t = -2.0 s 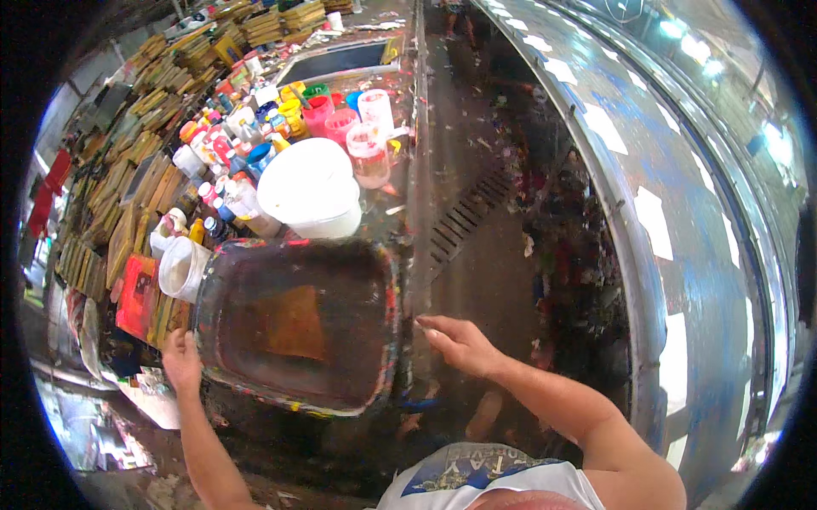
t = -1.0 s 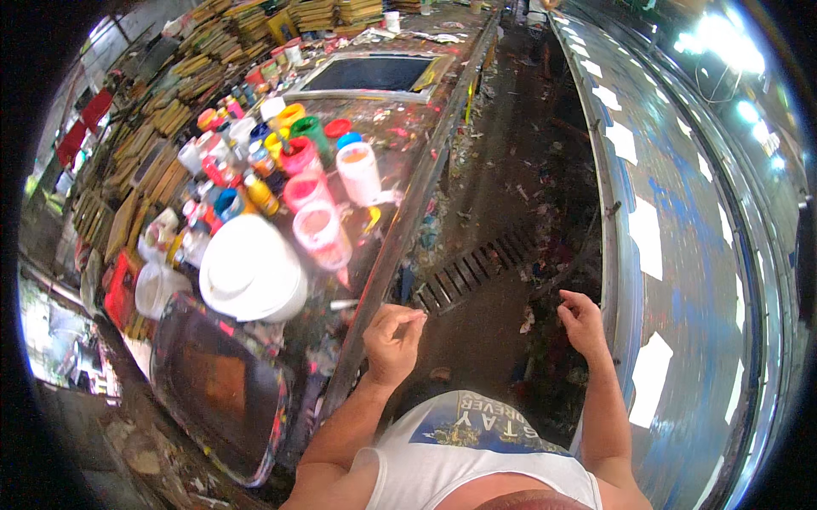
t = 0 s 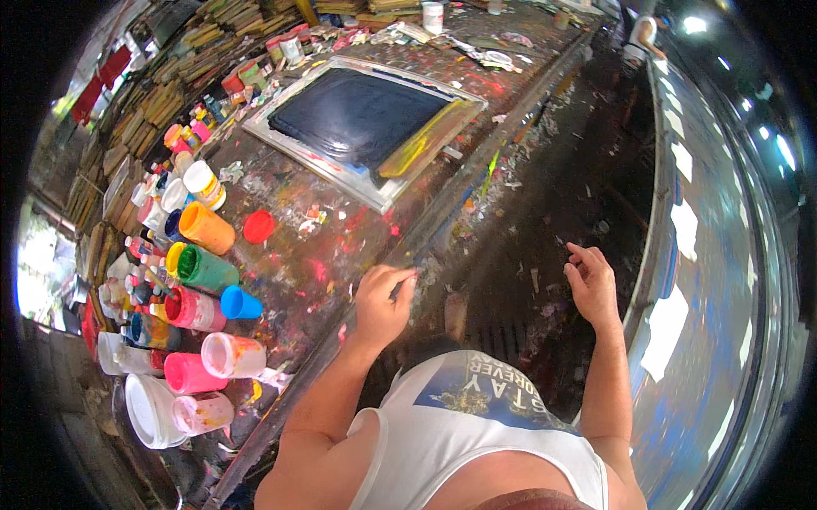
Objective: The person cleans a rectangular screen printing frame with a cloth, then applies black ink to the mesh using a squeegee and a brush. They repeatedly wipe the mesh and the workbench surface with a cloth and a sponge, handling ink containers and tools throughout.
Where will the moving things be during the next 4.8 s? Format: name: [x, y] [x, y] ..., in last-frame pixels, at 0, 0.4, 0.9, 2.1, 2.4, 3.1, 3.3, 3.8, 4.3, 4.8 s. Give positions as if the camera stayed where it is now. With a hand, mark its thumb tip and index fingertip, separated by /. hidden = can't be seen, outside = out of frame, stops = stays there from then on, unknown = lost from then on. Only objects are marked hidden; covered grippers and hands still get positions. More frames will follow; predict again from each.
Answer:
crumpled multicolored cloth: [516, 40] [516, 40] [516, 40] [516, 40] [506, 44] [489, 27] [482, 34] [461, 37] [399, 56] [374, 114]
left hand: [411, 278]/[411, 274] [439, 167]/[433, 145] [422, 168]/[421, 151] [509, 80]/[510, 70] [520, 76]/[517, 67] [521, 57]/[517, 46] [518, 64]/[512, 51] [496, 127]/[487, 110] [475, 172]/[464, 162] [436, 241]/[423, 235]
right hand: [570, 268]/[570, 247] [588, 204]/[585, 188] [574, 151]/[568, 140] [518, 52]/[514, 44] [509, 49]/[503, 43] [488, 21]/[484, 23] [483, 31]/[474, 24] [466, 26]/[456, 29] [398, 42]/[388, 44] [363, 124]/[351, 116]

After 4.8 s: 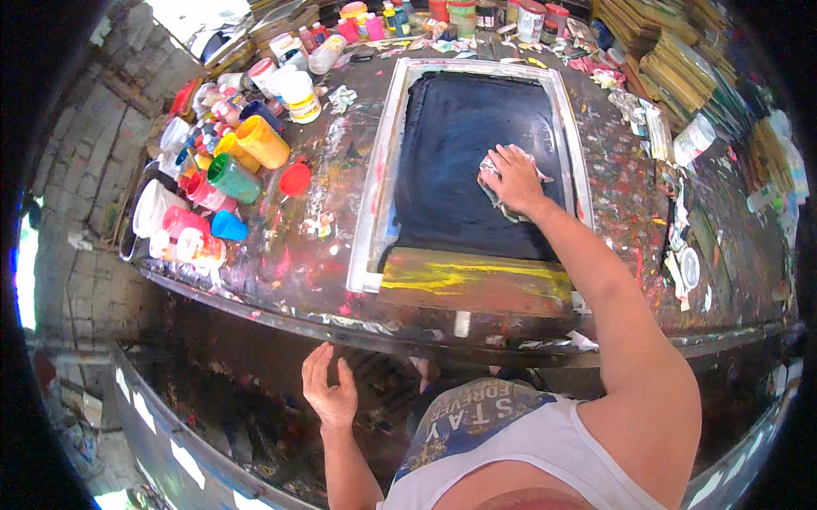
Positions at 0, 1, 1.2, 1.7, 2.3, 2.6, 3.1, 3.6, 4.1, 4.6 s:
crumpled multicolored cloth: [507, 176] [505, 149] [445, 137] [474, 185] [482, 180] [528, 130] [454, 93] [426, 134] [507, 152] [496, 154]
left hand: [339, 361]/[331, 348] [300, 297]/[288, 280] stops
right hand: [485, 175]/[489, 153] [495, 165]/[488, 146] [448, 153]/[437, 143] [480, 210]/[462, 197] [472, 209]/[467, 179] [512, 134]/[527, 116] [441, 103]/[447, 87] [421, 153]/[412, 138] [512, 130]/[503, 128] [488, 183]/[479, 159]

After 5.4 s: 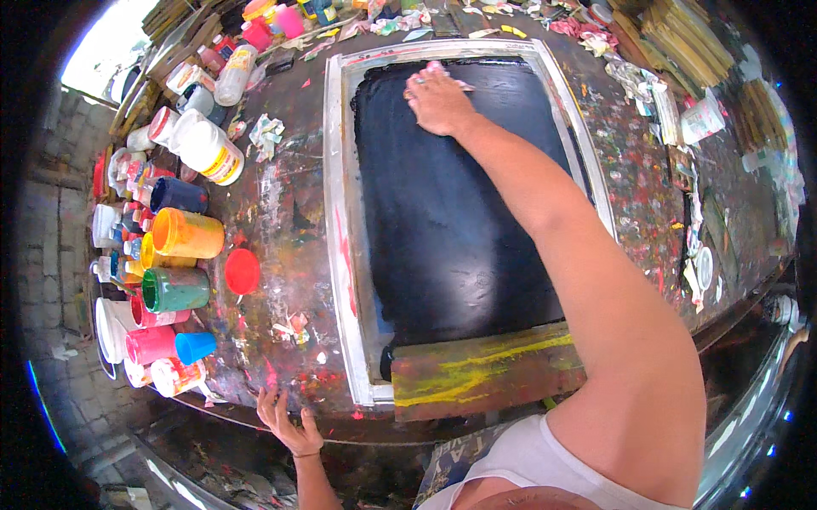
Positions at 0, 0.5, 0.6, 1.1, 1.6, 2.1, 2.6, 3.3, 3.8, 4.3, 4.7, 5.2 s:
crumpled multicolored cloth: [430, 84] [517, 128] [521, 112] [404, 85] [389, 131] [447, 250] [678, 211] [659, 270] [659, 270] [659, 270] hidden hidden
left hand: [306, 407]/[283, 390] [303, 406]/[283, 388] [303, 406]/[283, 389] [307, 407]/[285, 390] [305, 403]/[285, 386] [302, 395]/[282, 381] [294, 386]/[277, 375] [284, 380]/[267, 367] [570, 385]/[579, 379] [720, 361]/[726, 363] [754, 340]/[758, 341] [775, 326]/[777, 326]
right hand: [412, 102]/[415, 81] [488, 147]/[502, 115] [493, 122]/[512, 96] [389, 105]/[385, 87] [381, 159]/[365, 145] [456, 283]/[433, 279] [670, 211]/[676, 186] [644, 428]/[657, 418] [666, 419]/[678, 410] [726, 406]/[736, 402] [740, 395]/[747, 391] [756, 374]/[761, 371]

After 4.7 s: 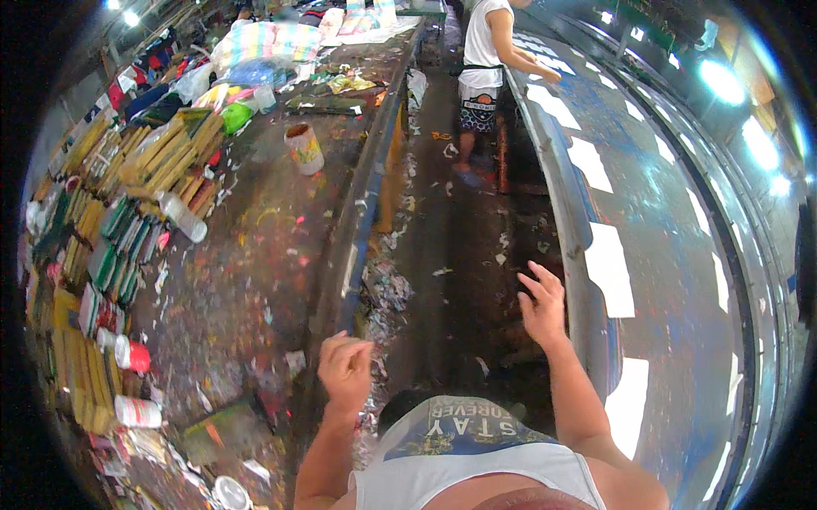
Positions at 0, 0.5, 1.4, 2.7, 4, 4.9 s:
left hand: [369, 345]/[365, 346] [427, 161]/[426, 157] [388, 79]/[386, 74] [390, 50]/[388, 43] [425, 26]/[425, 24] [460, 16]/[460, 10]
right hand: [524, 296]/[522, 276] [526, 175]/[525, 161] [429, 99]/[424, 97] [445, 92]/[446, 95] [463, 55]/[461, 54] [477, 24]/[475, 21]

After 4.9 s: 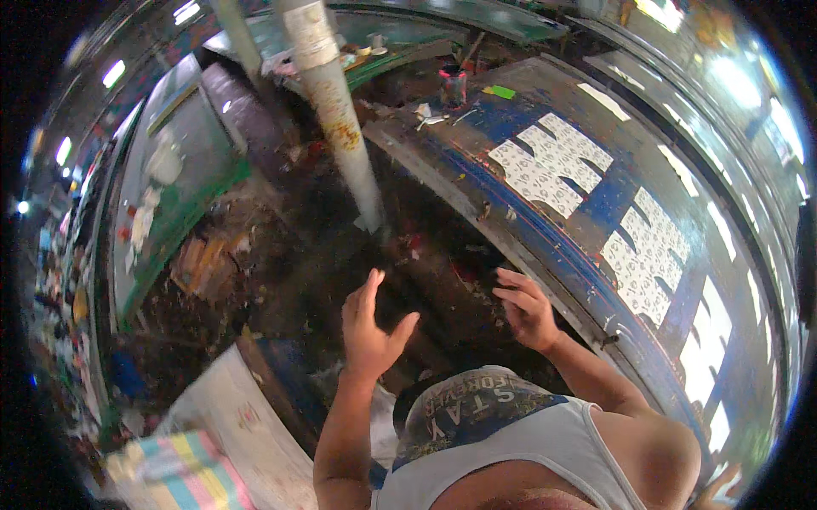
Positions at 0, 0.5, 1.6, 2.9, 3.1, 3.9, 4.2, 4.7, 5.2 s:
black and pink ink cup with stick: [453, 85] [453, 85] [465, 78] [628, 497] outside outside hidden hidden hidden
left hand: [411, 315]/[375, 272] [441, 148]/[412, 111] [474, 91]/[467, 77] [604, 498]/[645, 487] outside outside unknown
right hand: [508, 301]/[496, 291] [542, 234]/[539, 220] [476, 360]/[489, 347] outside outside unknown

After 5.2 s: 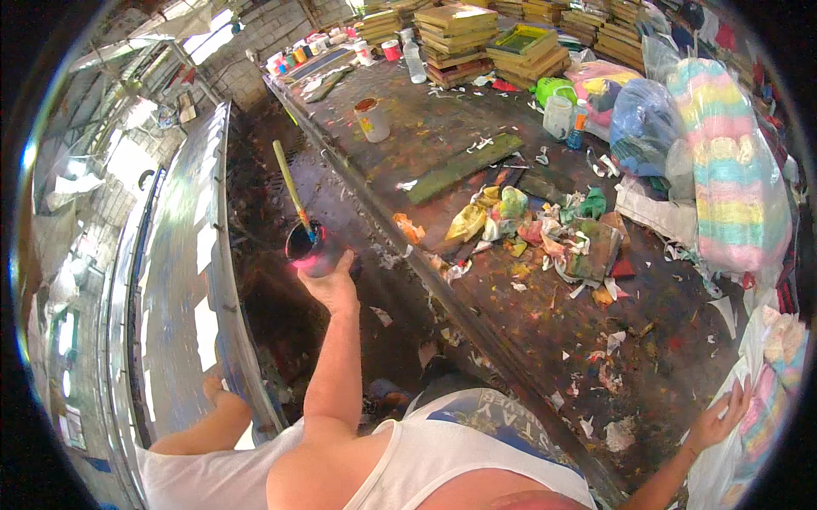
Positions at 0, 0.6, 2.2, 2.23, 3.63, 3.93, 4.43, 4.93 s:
black and pink ink cup with stick: [313, 250] [278, 210] [235, 156] [235, 156] [258, 84] [277, 72] [287, 71] [290, 71]
left hand: [348, 250]/[310, 249] [301, 210]/[275, 211] [249, 157]/[233, 156] [248, 156]/[232, 156] [263, 86]/[259, 82] [279, 76]/[277, 72] [291, 74]/[285, 72] [288, 76]/[286, 73]
right hand: [733, 393]/[740, 377] [419, 187]/[427, 185] [252, 92]/[236, 97] [249, 94]/[234, 99] [276, 82]/[278, 78] [284, 87]/[287, 81] [291, 78]/[292, 73] [297, 71]/[299, 67]

